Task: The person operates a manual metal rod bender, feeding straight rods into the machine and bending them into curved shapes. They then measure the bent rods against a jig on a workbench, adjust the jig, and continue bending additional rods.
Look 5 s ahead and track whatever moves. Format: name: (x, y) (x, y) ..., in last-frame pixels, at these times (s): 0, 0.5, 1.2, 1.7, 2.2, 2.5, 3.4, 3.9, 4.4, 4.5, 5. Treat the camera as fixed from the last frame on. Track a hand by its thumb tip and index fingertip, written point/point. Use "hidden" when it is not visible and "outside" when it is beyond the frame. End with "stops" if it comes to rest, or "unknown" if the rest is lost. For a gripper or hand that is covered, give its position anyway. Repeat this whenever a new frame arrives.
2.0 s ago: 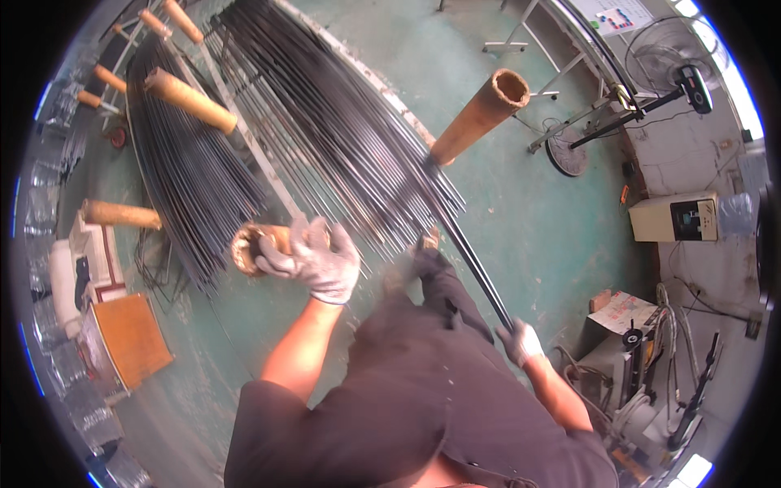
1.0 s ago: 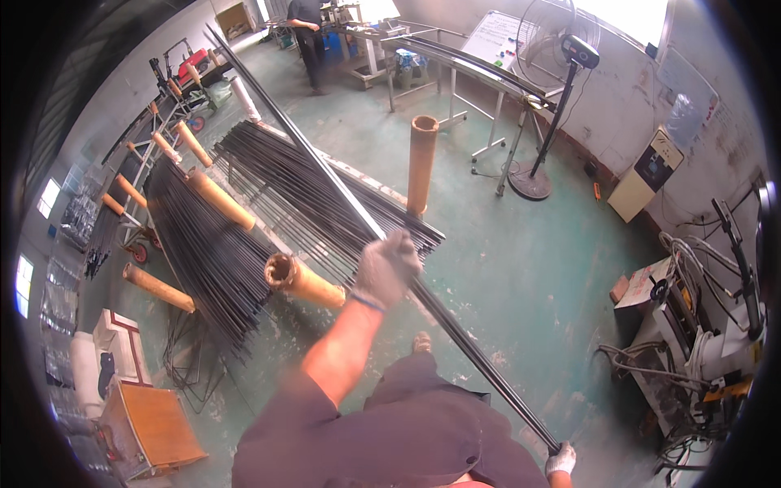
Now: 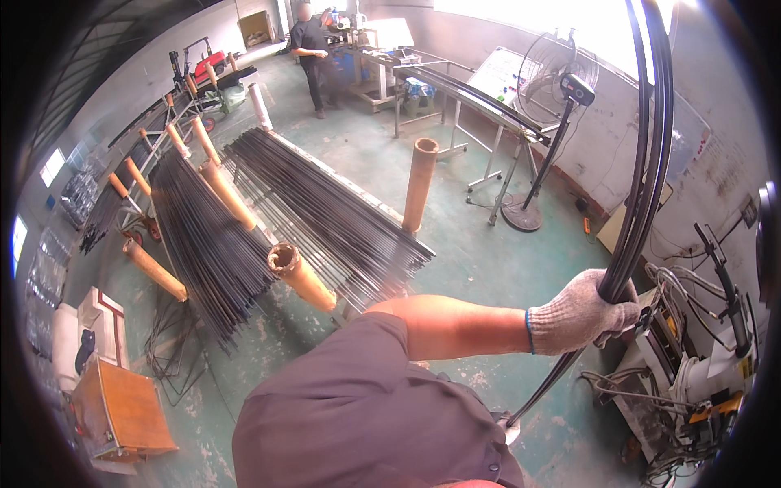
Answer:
bundle of long black metal rods: (626, 259) (643, 274) (662, 300) (481, 251) (406, 292) (385, 257) (379, 233) hidden hidden hidden hidden
left hand: (638, 319)/(631, 322) (648, 333)/(644, 329) (661, 354)/(657, 350) (512, 221)/(507, 227) (406, 268)/(404, 270) (383, 243)/(384, 244) (377, 268)/(377, 272) (431, 279)/(432, 286) (495, 306)/(496, 311) (507, 309)/(508, 314) (577, 313)/(570, 324)
right hand: (511, 419)/(507, 420) (509, 420)/(508, 426) (515, 422)/(514, 427) (506, 462)/(511, 469) (525, 436)/(531, 438) (526, 438)/(537, 440) (408, 260)/(411, 258) (432, 267)/(435, 269) (507, 301)/(508, 298) (515, 304)/(513, 299) (586, 317)/(584, 317)

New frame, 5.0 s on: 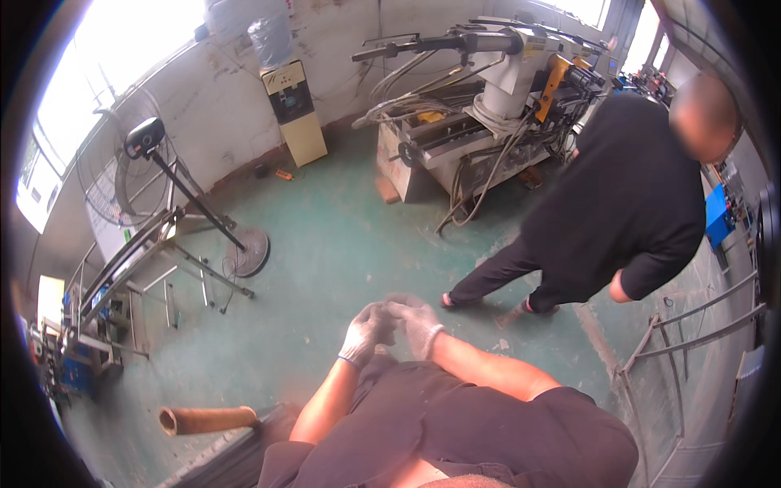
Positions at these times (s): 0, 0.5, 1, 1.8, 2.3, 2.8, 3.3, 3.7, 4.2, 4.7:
left hand: (379, 305)/(388, 311) (354, 234)/(359, 234) (351, 175)/(354, 183) (315, 128)/(321, 135) (301, 109)/(302, 111) (316, 84)/(320, 88) (324, 66)/(325, 69) (314, 69)/(315, 72) (330, 75)/(330, 79) (324, 84)/(323, 88)
right hand: (389, 303)/(386, 298) (344, 236)/(343, 227) (361, 177)/(356, 179) (319, 129)/(319, 131) (298, 99)/(298, 98) (318, 87)/(316, 89) (325, 60)/(324, 61) (350, 40)/(348, 39) outside outside

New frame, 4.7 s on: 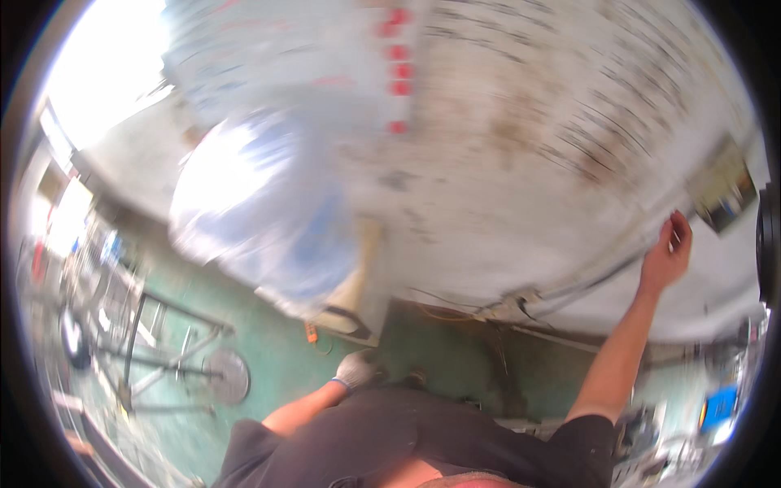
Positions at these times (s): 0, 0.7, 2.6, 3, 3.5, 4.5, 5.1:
left hand: (380, 367)/(378, 364) (249, 405)/(254, 408) (182, 411)/(187, 410) (163, 478)/(165, 476) outside unknown
right hand: (667, 219)/(673, 211) (104, 145)/(106, 132) (106, 301)/(100, 293) (186, 474)/(184, 474) outside unknown

